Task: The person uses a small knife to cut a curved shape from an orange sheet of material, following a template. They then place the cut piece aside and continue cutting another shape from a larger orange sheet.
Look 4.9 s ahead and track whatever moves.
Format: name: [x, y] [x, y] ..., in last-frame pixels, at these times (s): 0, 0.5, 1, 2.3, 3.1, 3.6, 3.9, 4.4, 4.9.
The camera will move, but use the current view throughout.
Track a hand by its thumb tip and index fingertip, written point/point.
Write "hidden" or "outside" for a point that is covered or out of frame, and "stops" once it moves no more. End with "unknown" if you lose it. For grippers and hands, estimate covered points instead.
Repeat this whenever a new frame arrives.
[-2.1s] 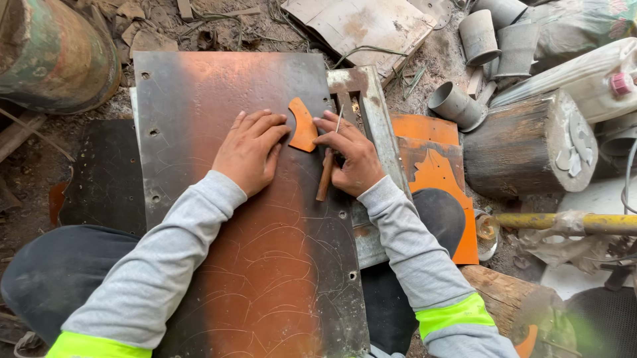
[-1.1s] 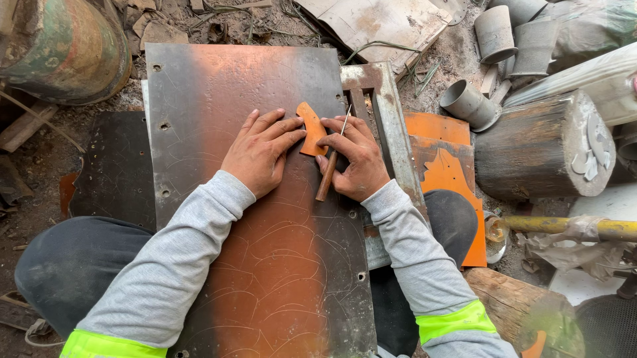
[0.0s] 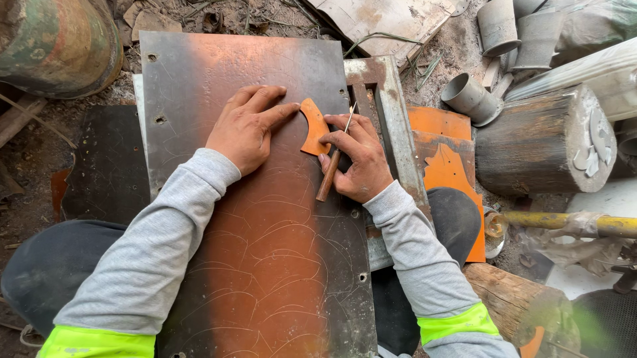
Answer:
left hand: [265, 122]/[294, 103] [269, 122]/[296, 102] [269, 122]/[296, 102] [269, 126]/[297, 106] [258, 115]/[282, 93] [283, 135]/[307, 119] [300, 146]/[308, 121] [281, 128]/[303, 106] [278, 128]/[290, 85]

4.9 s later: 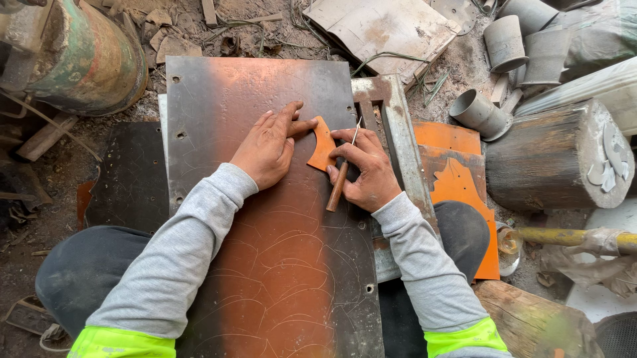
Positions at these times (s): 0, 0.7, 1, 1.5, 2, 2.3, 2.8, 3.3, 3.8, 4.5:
wooden-handled scribing knife: [342, 173] [342, 174] [418, 121] [374, 123] [365, 126] [370, 138] [364, 196] [358, 209] [349, 197] [370, 197]
left hand: [288, 141]/[299, 101] [314, 163]/[320, 132] [312, 165]/[318, 134] [313, 164]/[318, 134] [316, 168]/[317, 133] [318, 168]/[319, 134] [319, 168]/[318, 134] [318, 167]/[317, 135] [308, 154]/[318, 137] [310, 155]/[320, 135]
right hand: [329, 171]/[334, 158] [329, 171]/[335, 159] [390, 107]/[375, 104] [347, 114]/[341, 115] [337, 117]/[331, 119] [345, 125]/[338, 132] [347, 170]/[341, 172] [342, 187]/[333, 187] [322, 180]/[316, 174] [343, 182]/[340, 181]

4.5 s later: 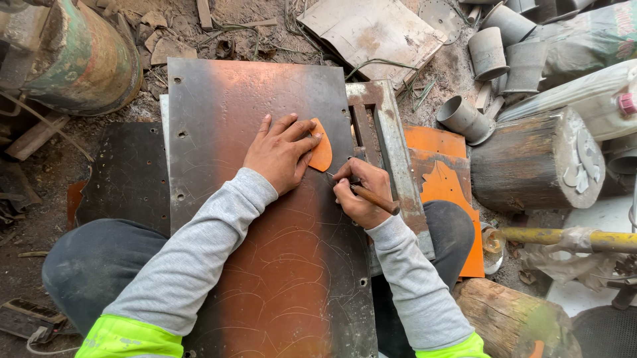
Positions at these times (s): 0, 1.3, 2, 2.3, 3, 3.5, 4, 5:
small curved orange template: [321, 146] [322, 143] [316, 132] [309, 127] [309, 130] [312, 130] [310, 130] [310, 150]
wooden-handled scribing knife: [367, 195] [350, 180] [357, 94] [326, 70] [317, 76] [337, 74] [359, 76] [322, 104]
left hand: [310, 155]/[319, 136] [308, 147]/[320, 130] [317, 168]/[319, 143] [316, 166]/[318, 146] [317, 165]/[319, 141] [317, 165]/[319, 147] [328, 164]/[322, 146] [338, 175]/[332, 164]
right hand: [342, 180]/[339, 180] [330, 163]/[334, 153] [326, 99]/[323, 97] [308, 105]/[312, 103] [304, 110]/[308, 109] [320, 103]/[320, 104] [331, 100]/[331, 97] [306, 130]/[311, 131]

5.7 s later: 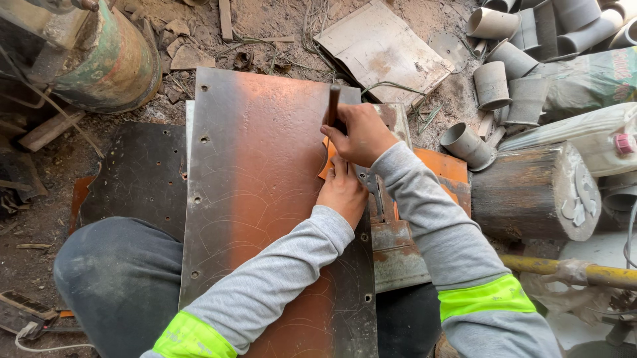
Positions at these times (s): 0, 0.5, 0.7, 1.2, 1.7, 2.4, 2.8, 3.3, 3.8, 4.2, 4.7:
small curved orange template: [328, 159] [329, 143] [339, 170] [340, 165] [339, 168] [339, 148] [351, 137] [355, 138] stops
wooden-handled scribing knife: [332, 111] [443, 152] [394, 210] [367, 202] [370, 205] [422, 194] [407, 194] [380, 169] stops
left hand: [351, 189]/[347, 182] [342, 169]/[339, 172] [329, 167]/[332, 164] [327, 170]/[332, 164] [323, 169]/[331, 163] [326, 129]/[327, 127] [357, 117]/[364, 111] [324, 126]/[335, 122] [324, 128]/[335, 125] stops
right hand: [324, 131]/[330, 128] [416, 142]/[413, 137] [376, 198]/[370, 194] [345, 187]/[341, 179] [351, 194]/[349, 188] [410, 169]/[400, 166] [399, 168]/[395, 164] [369, 163]/[368, 143] [366, 167]/[370, 147] stops

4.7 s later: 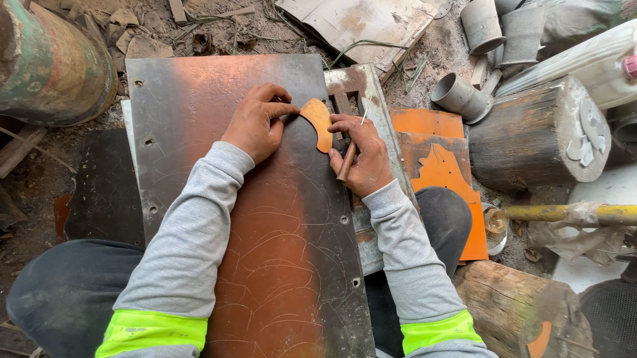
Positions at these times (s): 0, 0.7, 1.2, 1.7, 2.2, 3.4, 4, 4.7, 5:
right hand: [332, 153]/[333, 129] [330, 155]/[333, 130] [329, 155]/[334, 132] [329, 155]/[332, 132] [342, 144]/[340, 124] [327, 151]/[334, 129] stops

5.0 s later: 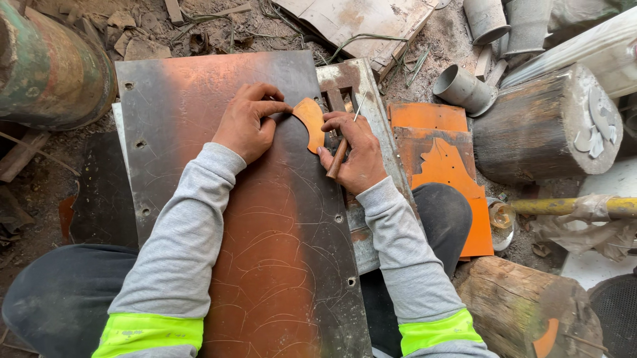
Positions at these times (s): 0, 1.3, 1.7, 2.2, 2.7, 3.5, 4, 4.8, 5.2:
wooden-handled scribing knife: [341, 149] [343, 148] [342, 150] [400, 131] [366, 96] [360, 82] [369, 105] [362, 174] [363, 186]
left hand: [270, 118]/[288, 109] [267, 115]/[285, 102] [274, 119]/[289, 101] [305, 138]/[315, 134] [318, 149]/[316, 134] stops
right hand: [321, 150]/[327, 130] [319, 149]/[327, 128] [320, 150]/[326, 129] [392, 109]/[374, 94] [335, 88]/[330, 85] [329, 87]/[322, 92] [342, 97]/[334, 106] [343, 156]/[334, 159] [341, 164]/[333, 168]

